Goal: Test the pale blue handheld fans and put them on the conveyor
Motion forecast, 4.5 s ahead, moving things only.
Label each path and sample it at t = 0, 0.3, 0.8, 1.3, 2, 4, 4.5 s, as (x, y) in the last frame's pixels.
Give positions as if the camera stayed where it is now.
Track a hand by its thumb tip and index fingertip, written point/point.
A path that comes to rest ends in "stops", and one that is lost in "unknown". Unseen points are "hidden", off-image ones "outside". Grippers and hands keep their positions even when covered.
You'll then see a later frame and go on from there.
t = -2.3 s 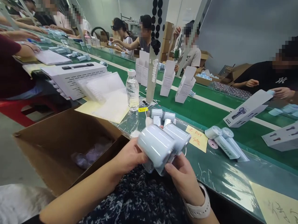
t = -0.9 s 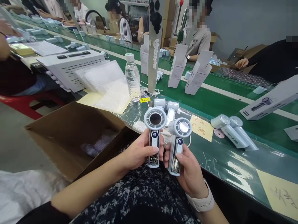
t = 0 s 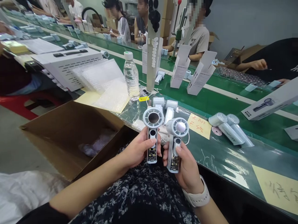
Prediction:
pale blue handheld fan: (152, 134) (152, 137) (152, 139) (159, 141) (157, 143) (110, 124) (128, 137)
pale blue handheld fan: (177, 143) (176, 145) (179, 147) (176, 148) (180, 154) hidden hidden
left hand: (158, 141)/(158, 136) (158, 143)/(158, 139) (157, 137)/(154, 134) (157, 142)/(157, 134) (155, 141)/(160, 134) (138, 132)/(136, 128) unknown
right hand: (175, 144)/(169, 144) (175, 145)/(168, 145) (185, 141)/(171, 145) (185, 143)/(175, 140) (187, 144)/(175, 144) unknown

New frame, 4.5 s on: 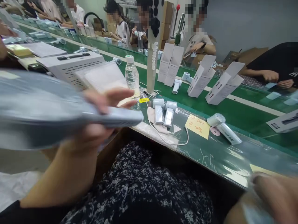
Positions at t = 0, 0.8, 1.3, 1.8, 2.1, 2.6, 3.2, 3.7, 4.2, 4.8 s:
pale blue handheld fan: (130, 134) (149, 148) (147, 140) (153, 137) (143, 139) (151, 140) (153, 143) (163, 147) (183, 135) (185, 138)
pale blue handheld fan: hidden (182, 156) hidden hidden hidden hidden hidden hidden (276, 166) (276, 166)

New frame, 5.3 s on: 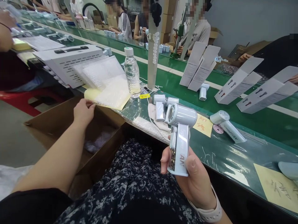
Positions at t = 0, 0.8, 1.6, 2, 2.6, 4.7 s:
pale blue handheld fan: (180, 138) (170, 139) (168, 144) (171, 140) (161, 147) hidden
pale blue handheld fan: (203, 91) (203, 91) (203, 91) (203, 91) (203, 91) (230, 107)
white wiping cloth: (114, 93) (114, 93) (111, 91) (135, 117) (138, 116) hidden
left hand: (96, 107)/(94, 104) (168, 154)/(158, 155) (111, 102)/(114, 106) (149, 125)/(151, 127) (158, 136)/(167, 134) (96, 121)/(99, 120)
right hand: (193, 155)/(172, 146) (170, 157)/(163, 143) (167, 151)/(161, 153) (167, 149)/(167, 147) (160, 152)/(159, 143) (231, 121)/(228, 120)

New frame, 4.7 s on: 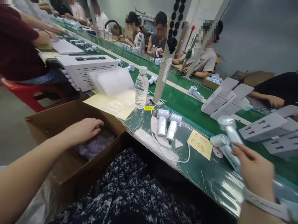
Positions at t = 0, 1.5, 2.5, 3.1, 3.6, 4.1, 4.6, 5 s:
pale blue handheld fan: (231, 132) (171, 144) (149, 135) (143, 134) (144, 137) (139, 136) (140, 144) (140, 132)
pale blue handheld fan: (173, 127) (178, 144) (163, 129) (158, 130) (159, 131) (155, 131) (157, 134) (153, 127)
white charging cable: (176, 161) hidden (152, 173) (148, 172) (143, 174) (149, 180) (147, 180) (157, 179)
left hand: (100, 128)/(103, 127) (168, 133)/(177, 143) (134, 128)/(156, 137) (129, 127)/(150, 137) (129, 133)/(152, 139) (125, 125)/(147, 137) (120, 141)/(149, 145) (127, 123)/(149, 129)
right hand: (233, 147)/(229, 145) (165, 175)/(171, 155) (160, 164)/(157, 174) (152, 166)/(152, 179) (154, 163)/(152, 177) (153, 167)/(150, 176) (159, 162)/(156, 175) (169, 163)/(164, 171)

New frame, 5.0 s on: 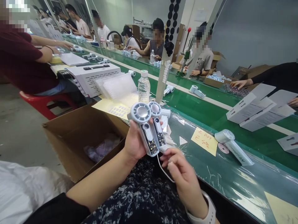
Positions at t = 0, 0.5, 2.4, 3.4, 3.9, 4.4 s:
pale blue handheld fan: (145, 128) (159, 131) hidden (166, 150) stops
pale blue handheld fan: (157, 124) (185, 150) (186, 155) (188, 161) (190, 164) (195, 168)
left hand: (133, 120)/(154, 125) (161, 137)/(166, 138) unknown
right hand: (173, 156)/(170, 164) (177, 158)/(176, 150) (186, 155)/(177, 152) (197, 152)/(182, 147) (196, 154)/(187, 159) (201, 156)/(192, 155)

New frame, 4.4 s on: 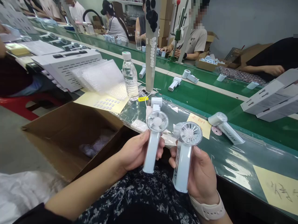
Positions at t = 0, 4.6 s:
pale blue handheld fan: (154, 140) (174, 133)
pale blue handheld fan: (185, 155) (188, 137)
left hand: (153, 128)/(162, 137) (180, 147)/(179, 113)
right hand: (192, 142)/(183, 142) (164, 161)/(189, 115)

